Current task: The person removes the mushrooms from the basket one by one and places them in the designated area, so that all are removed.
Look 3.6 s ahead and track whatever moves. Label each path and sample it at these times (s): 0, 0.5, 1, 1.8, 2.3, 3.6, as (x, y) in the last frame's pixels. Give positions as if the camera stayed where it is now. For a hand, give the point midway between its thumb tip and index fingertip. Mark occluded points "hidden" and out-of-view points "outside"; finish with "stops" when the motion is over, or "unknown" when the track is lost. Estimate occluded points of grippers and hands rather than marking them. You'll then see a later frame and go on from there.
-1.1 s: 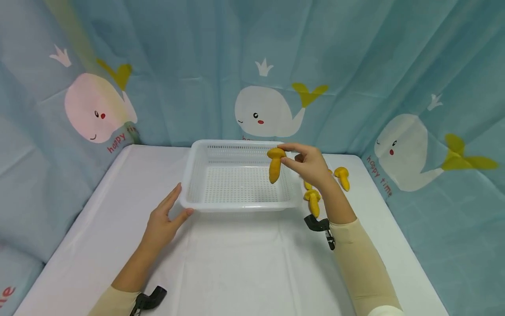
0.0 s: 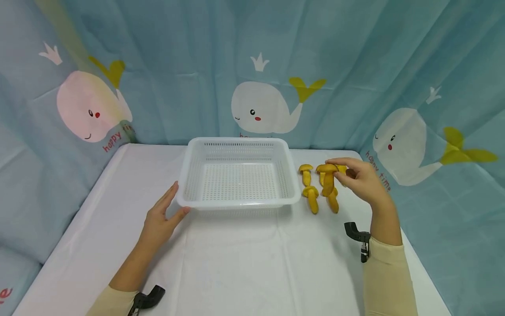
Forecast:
yellow mushroom: (327, 179) (346, 176) (354, 184) (351, 195) (353, 195) (355, 197)
right hand: (329, 170) (347, 168) (352, 174) (349, 185) (351, 186) (354, 181)

